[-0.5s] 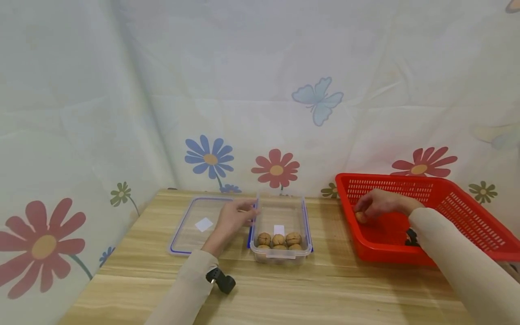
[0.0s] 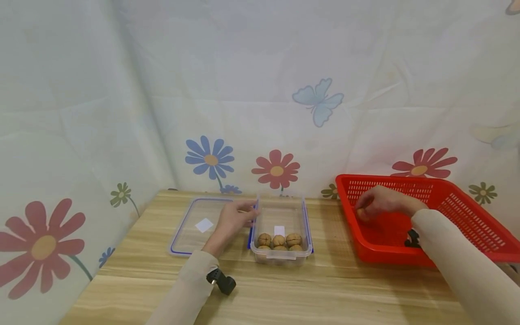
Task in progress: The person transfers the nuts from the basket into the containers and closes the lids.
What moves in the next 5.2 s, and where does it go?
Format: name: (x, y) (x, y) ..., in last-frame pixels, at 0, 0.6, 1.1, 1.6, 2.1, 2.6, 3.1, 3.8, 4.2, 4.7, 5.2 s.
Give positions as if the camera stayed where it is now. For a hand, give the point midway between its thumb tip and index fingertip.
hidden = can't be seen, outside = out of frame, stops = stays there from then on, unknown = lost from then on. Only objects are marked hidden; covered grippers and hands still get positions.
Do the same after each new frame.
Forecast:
walnut: (362, 214) (359, 191) (352, 183) (335, 185) (308, 193) (284, 202) (272, 216) (266, 223) (268, 226) (267, 228) (269, 230)
right hand: (348, 211) (347, 189) (342, 182) (328, 183) (301, 191) (278, 200) (265, 213) (259, 220) (260, 222) stops

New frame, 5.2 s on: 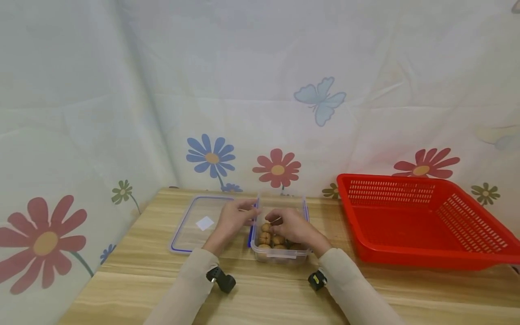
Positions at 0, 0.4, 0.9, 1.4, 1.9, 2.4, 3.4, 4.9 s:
left hand: (254, 204) (253, 205) (255, 204) (254, 204) (248, 201) (226, 188) (186, 194) (175, 214)
right hand: (263, 222) (263, 219) (269, 212) (276, 204) (276, 202) (259, 196) (223, 201) (217, 220)

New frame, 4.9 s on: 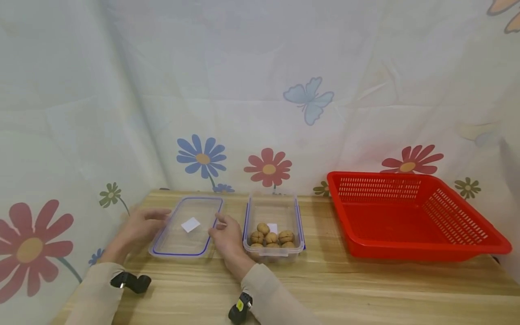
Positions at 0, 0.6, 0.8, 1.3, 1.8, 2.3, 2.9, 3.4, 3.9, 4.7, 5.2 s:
clear plastic lid with blue rim: (189, 226) (190, 216) (193, 213) (218, 207) (243, 206) (261, 204) (269, 202) (273, 196) (276, 180) (274, 187) (273, 196)
left hand: (166, 216) (167, 207) (171, 203) (191, 195) (214, 194) (232, 192) (236, 190) (238, 189) (239, 186) (241, 183) (243, 186)
right hand: (209, 220) (212, 209) (217, 205) (243, 198) (267, 198) (285, 196) (293, 193) (295, 191) (293, 189) (295, 186) (294, 185)

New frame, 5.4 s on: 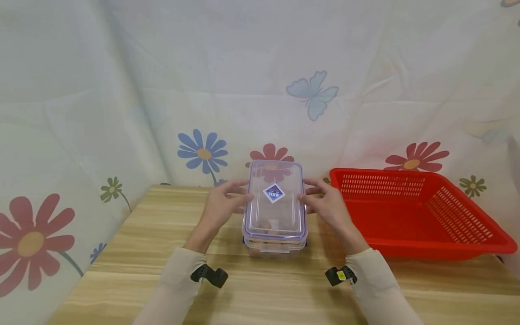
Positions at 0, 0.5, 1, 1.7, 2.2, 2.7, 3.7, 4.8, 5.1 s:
clear plastic lid with blue rim: (275, 199) (276, 205) (275, 209) (274, 212) stops
left hand: (246, 188) (248, 194) (248, 197) (249, 201) (248, 203) (249, 203) (245, 206) stops
right hand: (295, 187) (295, 192) (293, 197) (292, 200) (291, 202) stops

